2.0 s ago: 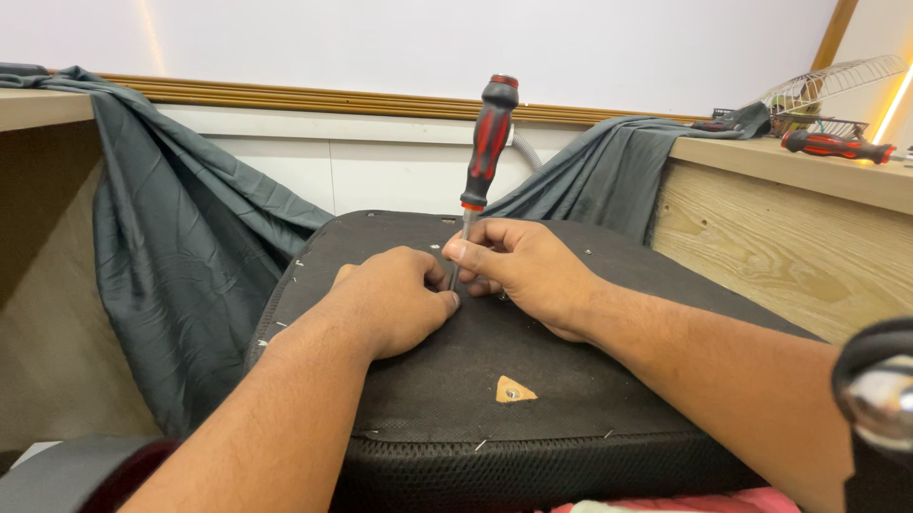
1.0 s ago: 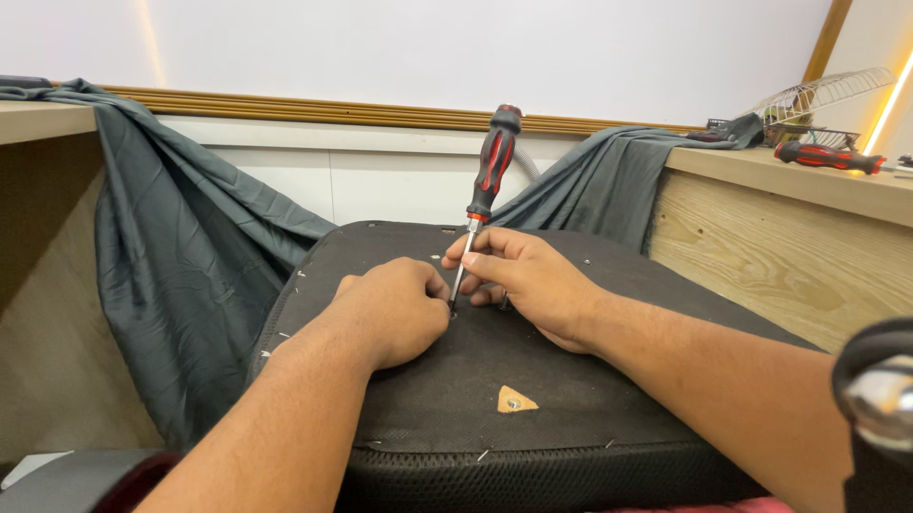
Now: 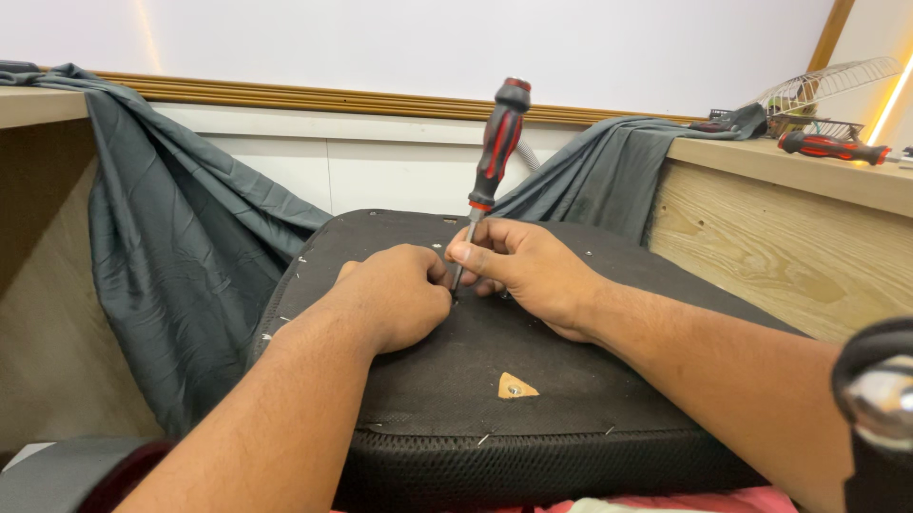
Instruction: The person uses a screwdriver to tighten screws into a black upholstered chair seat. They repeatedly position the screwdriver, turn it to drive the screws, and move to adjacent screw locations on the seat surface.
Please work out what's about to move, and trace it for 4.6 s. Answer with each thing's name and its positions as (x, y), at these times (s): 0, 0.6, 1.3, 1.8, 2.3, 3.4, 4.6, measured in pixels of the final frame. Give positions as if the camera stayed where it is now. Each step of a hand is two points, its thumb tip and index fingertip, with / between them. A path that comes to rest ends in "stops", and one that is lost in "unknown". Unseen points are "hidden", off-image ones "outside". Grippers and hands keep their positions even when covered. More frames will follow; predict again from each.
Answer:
red and black screwdriver: (491, 168) (487, 170) (486, 178) (464, 166) (474, 164) (480, 165) (485, 168)

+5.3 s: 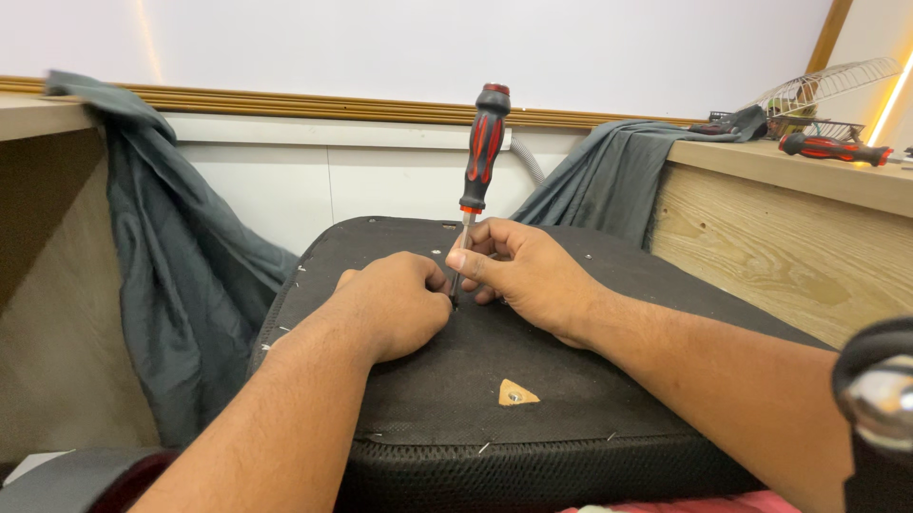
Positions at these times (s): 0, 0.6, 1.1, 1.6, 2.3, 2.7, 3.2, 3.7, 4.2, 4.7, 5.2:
red and black screwdriver: (479, 171) (489, 175) (478, 170) (467, 171) (448, 170) (443, 171) (462, 178) (455, 177) (468, 177) (466, 175) (476, 176)
left hand: (438, 306)/(439, 303) (436, 308)/(439, 302) (437, 307)/(437, 300) (464, 273)/(446, 269) (447, 271)/(455, 275) (449, 262)/(455, 271) (454, 279)/(433, 256) (436, 284)/(424, 242) (442, 277)/(424, 247) (432, 276)/(419, 239) (438, 280)/(420, 240)
right hand: (457, 256)/(453, 260) (462, 248)/(451, 259) (456, 254)/(455, 260) (461, 242)/(440, 251) (450, 235)/(425, 246) (461, 234)/(434, 236) (450, 242)/(430, 253) (451, 250)/(433, 253) (452, 251)/(429, 254) (447, 253)/(443, 260) (446, 258)/(441, 266)

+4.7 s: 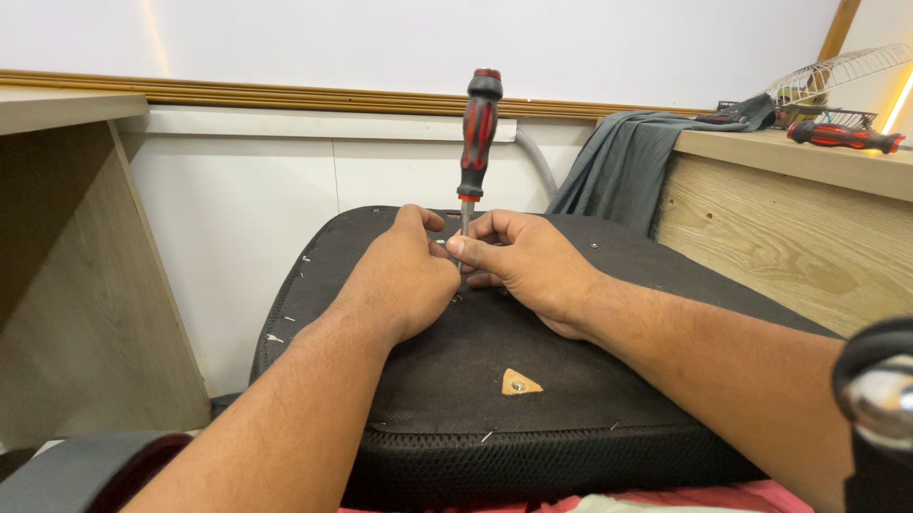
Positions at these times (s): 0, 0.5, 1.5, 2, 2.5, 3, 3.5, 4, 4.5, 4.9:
red and black screwdriver: (475, 161) (485, 162) (481, 158) (496, 163) (493, 166) (490, 166) (498, 168) (596, 173) (654, 187) (673, 174)
small dark screw: (459, 296) (459, 296) hidden hidden hidden hidden hidden hidden hidden (404, 319)
small dark screw: (504, 287) (504, 287) (504, 287) (504, 287) (504, 287) (504, 287) (515, 287) (527, 286) (551, 282) (569, 279)
left hand: (441, 264)/(428, 227) (447, 268)/(428, 228) (443, 280)/(439, 245) (441, 283)/(439, 251) (443, 279)/(436, 248) (445, 282)/(440, 254) (449, 274)/(439, 253) (533, 308)/(509, 289) (518, 280)/(520, 279) (582, 272)/(586, 260)
right hand: (456, 240)/(451, 248) (455, 245)/(449, 254) (459, 244)/(454, 255) (461, 239)/(455, 249) (463, 239)/(445, 246) (463, 241)/(453, 255) (454, 249)/(461, 268) (535, 208)/(515, 234) (598, 205)/(580, 225) (618, 192)/(605, 210)

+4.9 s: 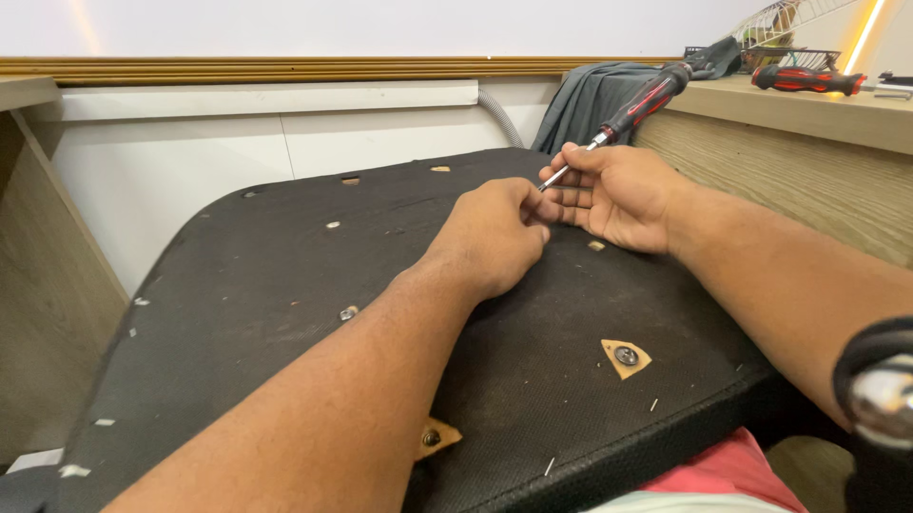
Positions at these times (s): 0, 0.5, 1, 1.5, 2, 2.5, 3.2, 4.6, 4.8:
red and black screwdriver: (625, 120) (643, 124) (626, 146) (657, 133) (614, 124) (581, 128) (584, 115) (603, 128) (610, 132)
small dark screw: (530, 246) (552, 239) (566, 239) (579, 239) (592, 239) (604, 244) (592, 227) (585, 244) (590, 252)
left hand: (541, 236)/(543, 222) (537, 247)/(556, 231) (563, 253)/(564, 237) (598, 253)/(585, 239) (596, 255)/(584, 240) (599, 242)/(582, 240) (591, 235)/(579, 239) (573, 253)/(564, 254) (560, 254)/(557, 253)
right hand: (569, 145)/(558, 165) (582, 152)/(568, 173) (578, 173)/(566, 191) (618, 154)/(606, 177) (597, 165)/(591, 193) (583, 177)/(574, 204) (576, 174)/(564, 194) (582, 196)/(575, 204) (596, 200)/(575, 199)

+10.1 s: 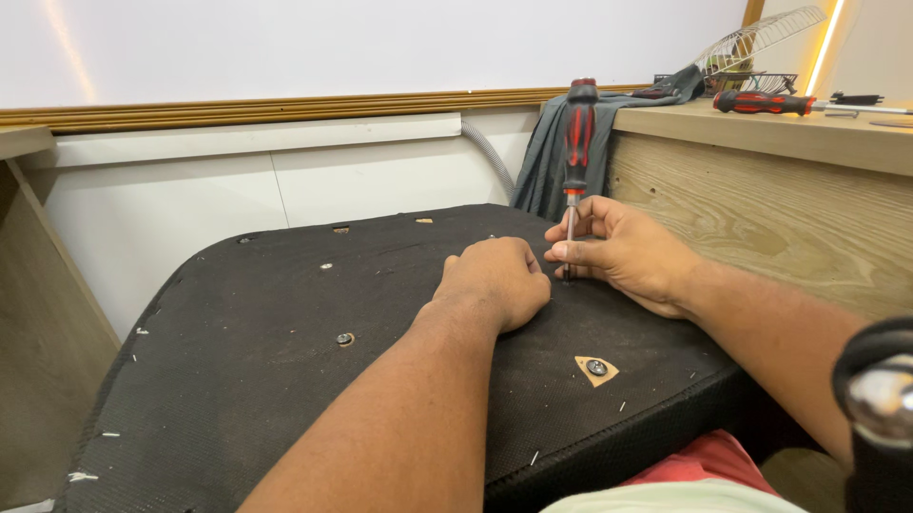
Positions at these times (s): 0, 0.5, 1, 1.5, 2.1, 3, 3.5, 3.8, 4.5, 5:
red and black screwdriver: (576, 165) (587, 164) (539, 194) (505, 216) (547, 169) (596, 159) (568, 164) (578, 164) (579, 164) (563, 163)
left hand: (531, 286)/(532, 278) (532, 285)/(532, 280) (531, 283)/(534, 277) (551, 250)/(532, 258) (546, 223)/(545, 219) (558, 283)/(550, 291) (559, 285)/(551, 291) (560, 284)/(554, 285) (556, 285)/(554, 286) (552, 288)/(554, 290)
right hand: (562, 250)/(559, 233) (563, 246)/(558, 234) (562, 244)/(546, 242) (554, 255)/(536, 256) (552, 229)/(537, 234) (577, 220)/(570, 219) (562, 231)/(557, 230) (564, 227)/(560, 224) (574, 228)/(555, 224) (558, 233)/(552, 230)

